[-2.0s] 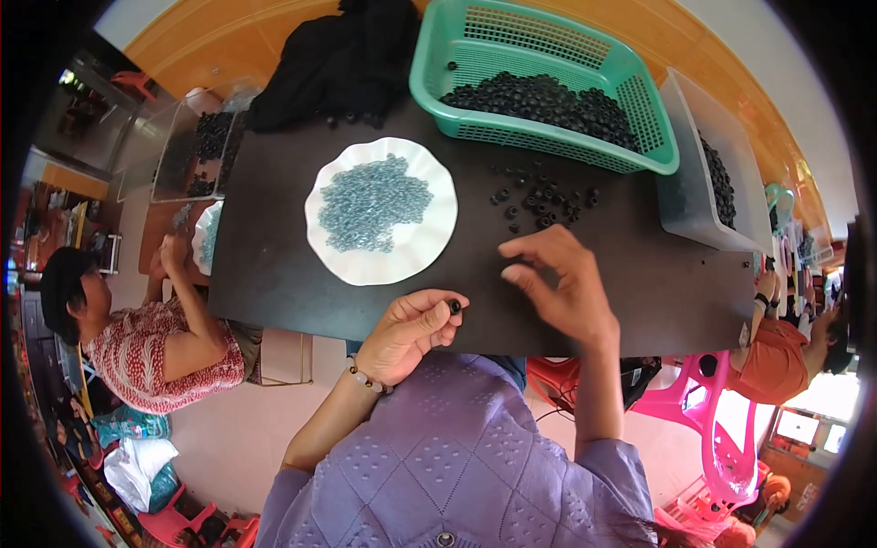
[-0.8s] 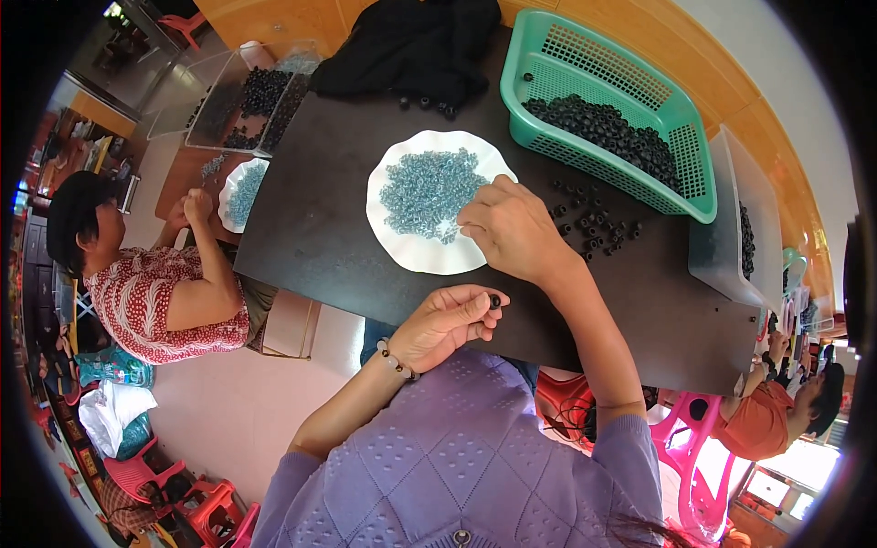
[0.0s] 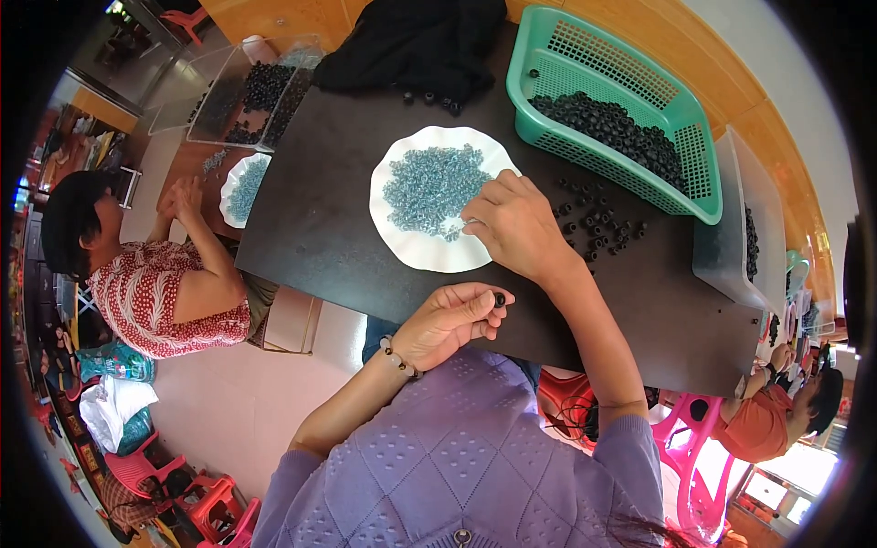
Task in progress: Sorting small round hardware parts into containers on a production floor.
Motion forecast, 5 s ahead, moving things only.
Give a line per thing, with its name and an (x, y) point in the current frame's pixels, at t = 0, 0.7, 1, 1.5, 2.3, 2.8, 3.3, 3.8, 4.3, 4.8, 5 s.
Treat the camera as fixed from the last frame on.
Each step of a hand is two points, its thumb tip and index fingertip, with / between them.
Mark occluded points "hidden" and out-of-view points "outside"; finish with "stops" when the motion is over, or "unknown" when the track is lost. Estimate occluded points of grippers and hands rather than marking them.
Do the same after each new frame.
black round plastic housing: (499, 299) (490, 281) (508, 284) (515, 300) (512, 301) (508, 298) (504, 295) (506, 294) (510, 293) (518, 297) (527, 305)
small translucent blue insert: (462, 227) (515, 236) (538, 280) (525, 299) hidden hidden hidden hidden hidden hidden hidden
small black plastic plug: hidden hidden hidden hidden hidden (608, 249) (608, 249) (610, 248) (611, 263) (601, 276) (577, 305)
left hand: (487, 294)/(507, 300) (477, 279)/(499, 281) (493, 285)/(514, 278) (502, 301)/(516, 292) (504, 302)/(516, 293) (499, 298)/(513, 293) (496, 294)/(510, 290) (497, 292)/(511, 289) (500, 291)/(516, 288) (508, 294)/(521, 293) (517, 302)/(531, 301)
right hand: (474, 225)/(477, 219) (522, 239)/(519, 237) (553, 275)/(542, 278) (538, 298)/(533, 297) (585, 288)/(585, 290) (646, 266)/(645, 264) (619, 261)/(624, 250) (617, 259)/(619, 255) (621, 267)/(617, 260) (610, 280)/(607, 270) (586, 306)/(588, 293)

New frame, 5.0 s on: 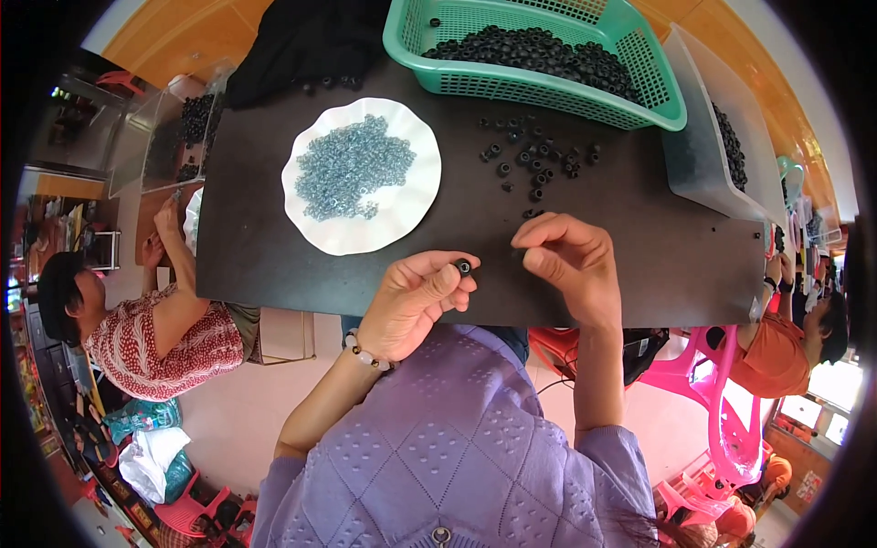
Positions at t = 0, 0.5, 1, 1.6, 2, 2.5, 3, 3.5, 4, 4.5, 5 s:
black round plastic housing: (463, 267) (468, 274) (469, 278) (471, 279) (470, 280) (474, 294) (476, 297) (470, 291) (465, 278) (469, 278) (467, 285)
small black plastic plug: (519, 255) (482, 277) (480, 279) (486, 281) (481, 282) (484, 297) (487, 304) (480, 302) (487, 291) (477, 291) (474, 294)
left hand: (447, 266)/(469, 262) (452, 274)/(472, 263) (455, 281)/(472, 266) (455, 281)/(475, 270) (456, 281)/(474, 269) (465, 292)/(482, 287) (455, 289)/(484, 290) (456, 294)/(482, 282) (445, 275)/(474, 278) (447, 275)/(473, 275) (452, 285)/(475, 277)
right hand: (527, 254)/(529, 239) (487, 281)/(488, 269) (485, 283)/(491, 272) (492, 288)/(499, 273) (489, 287)/(494, 274) (487, 302)/(476, 271) (487, 324)/(470, 280) (478, 318)/(472, 277) (484, 304)/(497, 288) (480, 302)/(491, 287) (479, 303)/(489, 288)

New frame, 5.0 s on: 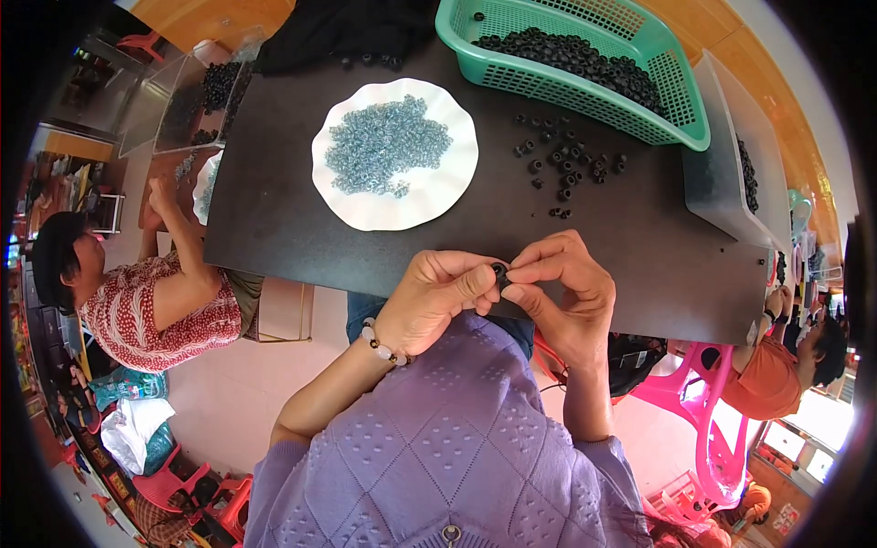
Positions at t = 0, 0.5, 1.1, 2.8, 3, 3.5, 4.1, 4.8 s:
black round plastic housing: (497, 271) (504, 294) (509, 313) (513, 315) (509, 319) (516, 342) (515, 302) (515, 295)
small black plastic plug: (503, 281) (509, 305) (513, 320) (518, 321) (517, 326) hidden hidden hidden
left hand: (483, 269)/(503, 265) (494, 292)/(510, 299) (498, 307)/(516, 307) (505, 312)/(512, 320) (504, 321)/(512, 326) (502, 346)/(514, 336) (507, 300)/(517, 308) (508, 292)/(512, 308)
right hand: (507, 290)/(520, 276) (509, 321)/(488, 277) (512, 332)/(490, 288) (522, 327)/(492, 293) (523, 335)/(491, 297) (515, 357)/(491, 322) (516, 314)/(494, 285) (515, 303)/(502, 275)

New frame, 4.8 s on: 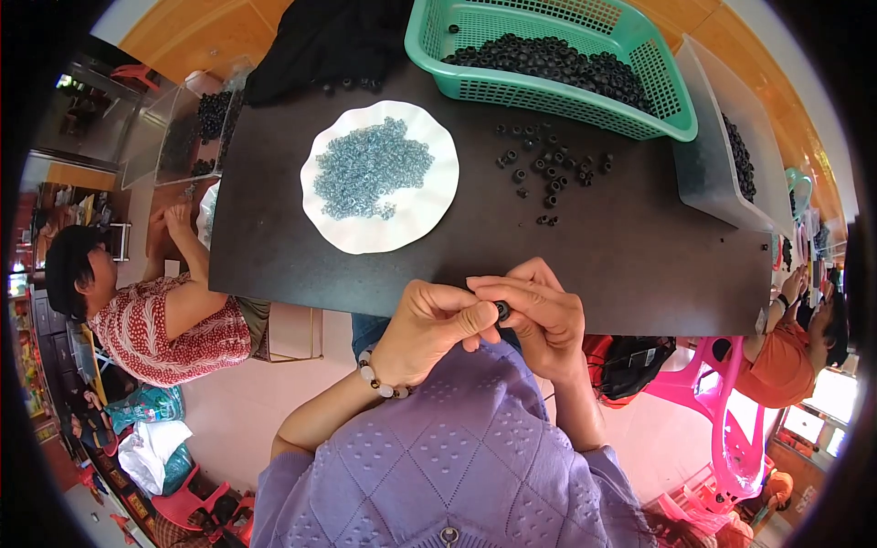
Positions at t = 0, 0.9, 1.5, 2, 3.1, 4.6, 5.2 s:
black round plastic housing: (500, 310) (504, 289) (505, 294) (506, 293) hidden hidden hidden
black round plastic housing: hidden hidden hidden hidden hidden (538, 227) (505, 264)
left hand: (492, 307)/(499, 321) (487, 283)/(503, 298) (487, 284)/(504, 300) (496, 284)/(502, 312) (452, 253)/(481, 261) (483, 253)/(508, 257) (487, 262)/(508, 258)
right hand: (499, 318)/(486, 290) (503, 317)/(499, 261) (501, 319)/(498, 275) (502, 307)/(501, 283) (738, 158)/(742, 154) (547, 233)/(539, 218) (510, 278)/(514, 251)

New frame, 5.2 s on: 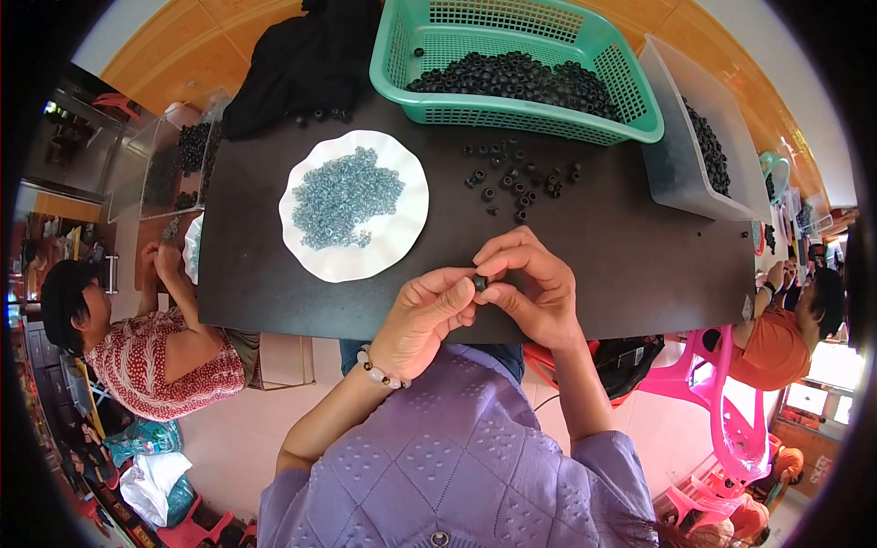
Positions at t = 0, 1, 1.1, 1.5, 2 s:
black round plastic housing: (478, 282) (465, 295) (462, 298) (454, 294) (436, 282)
left hand: (460, 282)/(481, 276) (451, 301)/(463, 279) (445, 297)/(458, 279) (437, 287)/(454, 283) (422, 282)/(441, 280)
right hand: (483, 295)/(485, 269) (478, 302)/(479, 286) (475, 304)/(475, 288) (465, 298)/(465, 284) (467, 239)/(461, 222)

